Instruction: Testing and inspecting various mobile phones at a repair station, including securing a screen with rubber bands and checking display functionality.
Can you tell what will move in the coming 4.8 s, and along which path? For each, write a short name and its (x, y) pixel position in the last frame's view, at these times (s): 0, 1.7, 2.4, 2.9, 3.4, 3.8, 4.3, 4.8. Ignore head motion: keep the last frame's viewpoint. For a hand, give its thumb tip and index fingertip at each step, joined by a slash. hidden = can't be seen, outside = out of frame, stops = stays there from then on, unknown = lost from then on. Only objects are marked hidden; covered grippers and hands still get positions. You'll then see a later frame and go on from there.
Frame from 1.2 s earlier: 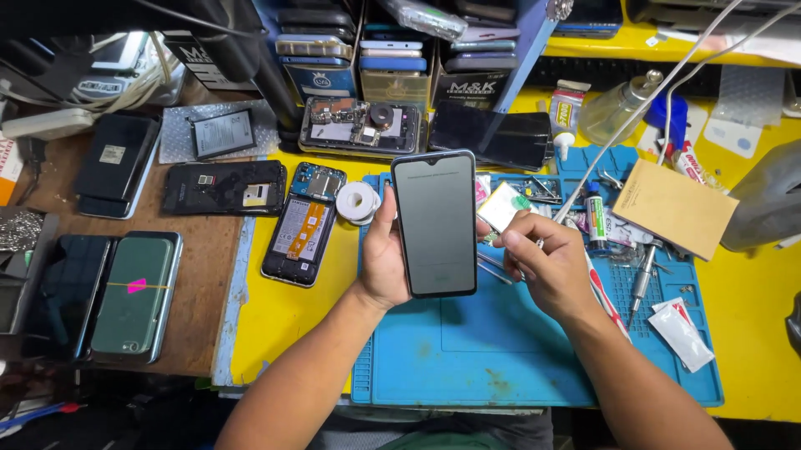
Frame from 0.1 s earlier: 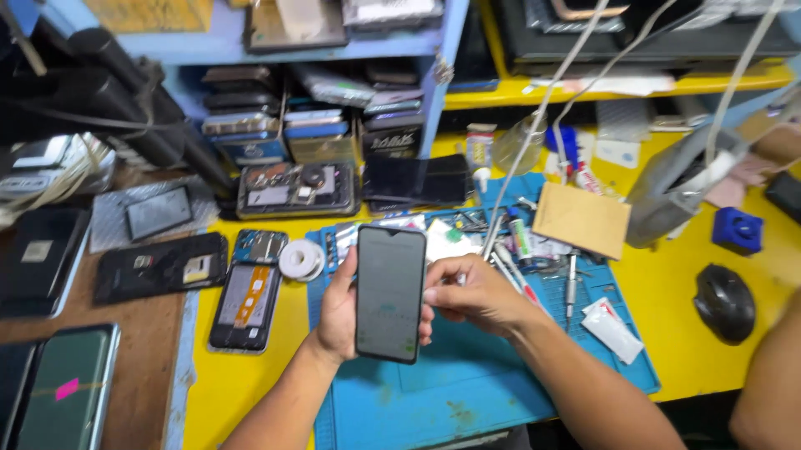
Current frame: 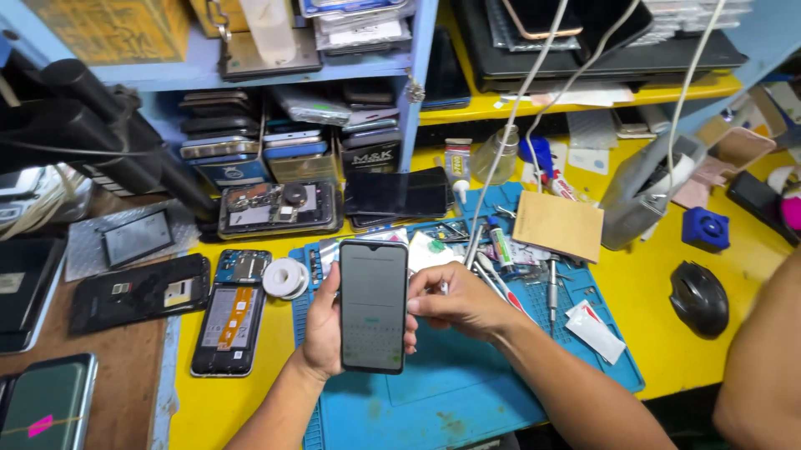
white charging cable: (516, 106) hidden (492, 154) (498, 145) (501, 143) (501, 143) (497, 149) (500, 143)

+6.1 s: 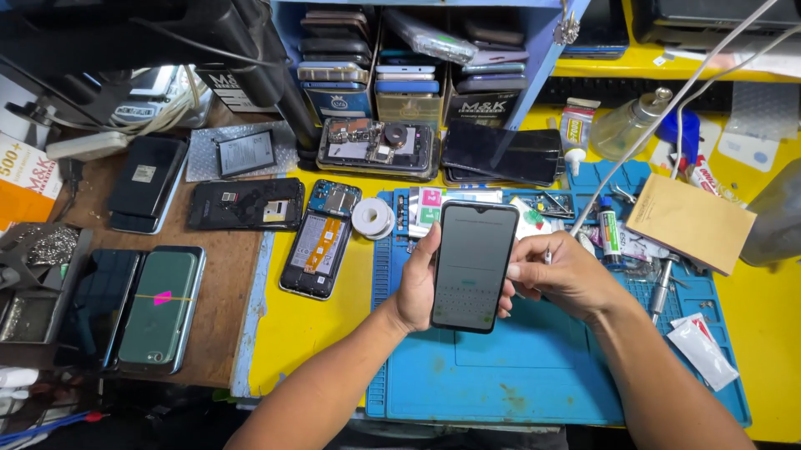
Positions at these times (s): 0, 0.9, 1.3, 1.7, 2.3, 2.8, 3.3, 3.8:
light blue Realme phone: (474, 266) (477, 269) (478, 270) (478, 271) (455, 246) (466, 264) (455, 296) (455, 297)
white charging cable: (661, 115) (659, 118) (665, 117) (667, 113) (674, 101) (657, 118) stops
left hand: (437, 230)/(507, 268) (447, 236)/(499, 261) (447, 234)/(505, 267) (446, 235)/(508, 266) (411, 209)/(484, 220) (412, 218)/(483, 259) (399, 224)/(479, 255) (416, 239)/(481, 263)
right hand: (502, 278)/(503, 273) (500, 281)/(501, 277) (500, 284)/(501, 282) (500, 283)/(499, 280) (529, 224)/(511, 238) (514, 247)/(438, 268) (488, 277)/(420, 299) (491, 283)/(420, 303)

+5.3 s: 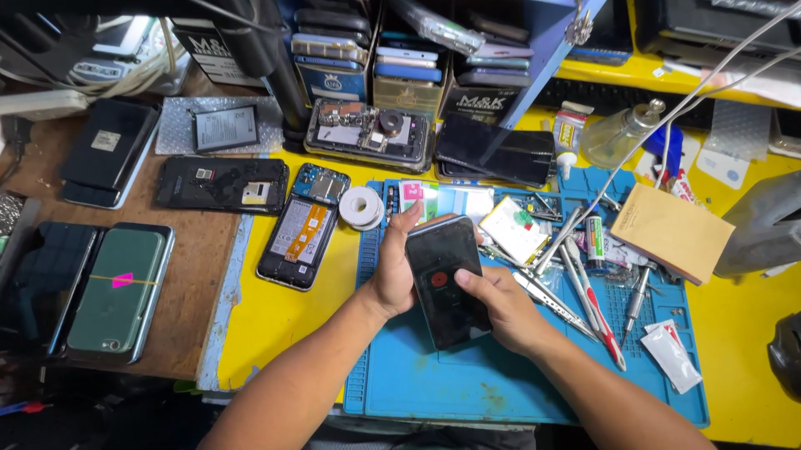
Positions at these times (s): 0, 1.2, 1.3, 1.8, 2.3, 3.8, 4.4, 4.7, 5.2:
light blue Realme phone: (449, 283) (451, 262) (464, 244) (443, 221) (459, 253) (455, 243) (474, 244) (468, 242) (435, 253)
dark blue Oppo phone: (608, 30) (608, 30) (608, 30) (608, 30) (608, 30) (573, 198) (574, 230) (566, 274) (575, 325)
white charging cable: (651, 132) (651, 132) (651, 132) (689, 119) (672, 119) stops
left hand: (418, 203)/(469, 226) (401, 189)/(471, 193) (440, 205)/(476, 201) (441, 200)/(461, 201) (462, 225)/(480, 229) (424, 199)/(484, 215) (462, 224)/(469, 200) (454, 220)/(461, 197) (431, 195)/(471, 220)
right hand: (457, 270)/(446, 298) (467, 291)/(441, 249) (476, 282)/(453, 242) (531, 226)/(517, 225) (581, 92)/(606, 36) (620, 244)/(635, 236) (583, 286)/(587, 243) (560, 338)/(583, 244) (636, 383)/(536, 280)

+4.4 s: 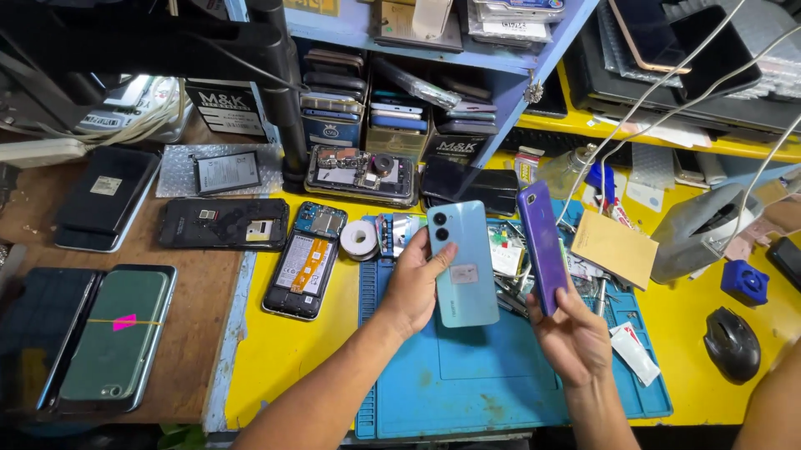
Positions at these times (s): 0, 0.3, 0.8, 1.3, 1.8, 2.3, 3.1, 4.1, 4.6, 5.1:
light blue Realme phone: (463, 264) (458, 263) (432, 273) (437, 278) (468, 298) (479, 304) (431, 311) (426, 303) hidden hidden
dark blue Oppo phone: (543, 247) (544, 282) (561, 318) (529, 329) (492, 310) (493, 305) (458, 301) (456, 293) (578, 195) (576, 92)
left hand: (452, 246)/(454, 227) (445, 244)/(447, 225) (426, 222)/(460, 242) (436, 230)/(466, 254) (490, 297)/(485, 243) (509, 332)/(502, 255) (439, 264)/(470, 237) (415, 257)/(476, 238) (426, 233)/(481, 246) (445, 242)/(484, 254)
right hand: (558, 294)/(554, 259) (547, 336)/(553, 258) (615, 358)/(524, 286) (566, 327)/(483, 314) (478, 346)/(500, 284) (473, 351)/(492, 285) (483, 342)/(455, 318) (485, 332)/(460, 303) (602, 248)/(586, 222) (592, 121)/(583, 126)

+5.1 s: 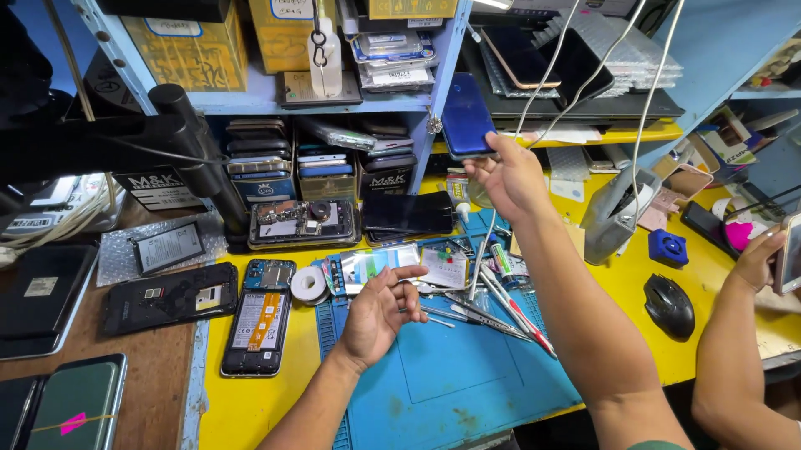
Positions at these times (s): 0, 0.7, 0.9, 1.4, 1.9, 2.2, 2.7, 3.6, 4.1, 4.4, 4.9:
left hand: (385, 266)/(426, 270) (394, 273)/(432, 285) (401, 279)/(435, 293) (409, 285)/(439, 298) (414, 287)/(441, 311) (424, 298)/(445, 320) (434, 309)/(447, 329) (443, 317)/(451, 337) (445, 319)/(451, 339) stops
right hand: (488, 136)/(484, 140) (477, 113)/(466, 125) (475, 111)/(467, 124) (465, 151)/(476, 117) (461, 149)/(458, 113) (459, 146)/(457, 117) (461, 145)/(453, 116) (460, 138)/(452, 110) (485, 142)/(489, 110) (478, 143)/(493, 105) (477, 146)/(494, 103)

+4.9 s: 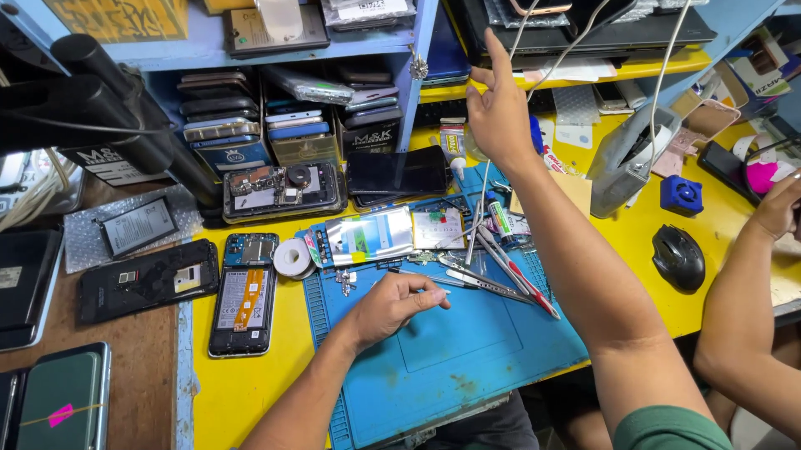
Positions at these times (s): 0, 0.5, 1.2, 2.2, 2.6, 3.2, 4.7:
rubber-banded green phone bundle with pink tag: (63, 408) (63, 408) (63, 408) (71, 403) (59, 409) (310, 268) (435, 11)
left hand: (442, 293)/(450, 310) (443, 289)/(443, 303) (284, 317)/(272, 300) (119, 397)/(13, 394) (112, 383)/outside (349, 273)/(296, 239) (423, 236)/(422, 233)
right hand: (473, 89)/(491, 34) (417, 265)/(406, 257) (422, 255)/(411, 249) (416, 264)/(402, 255) (409, 266)/(397, 258) (394, 306)/(378, 274) (459, 14)/(466, 16)

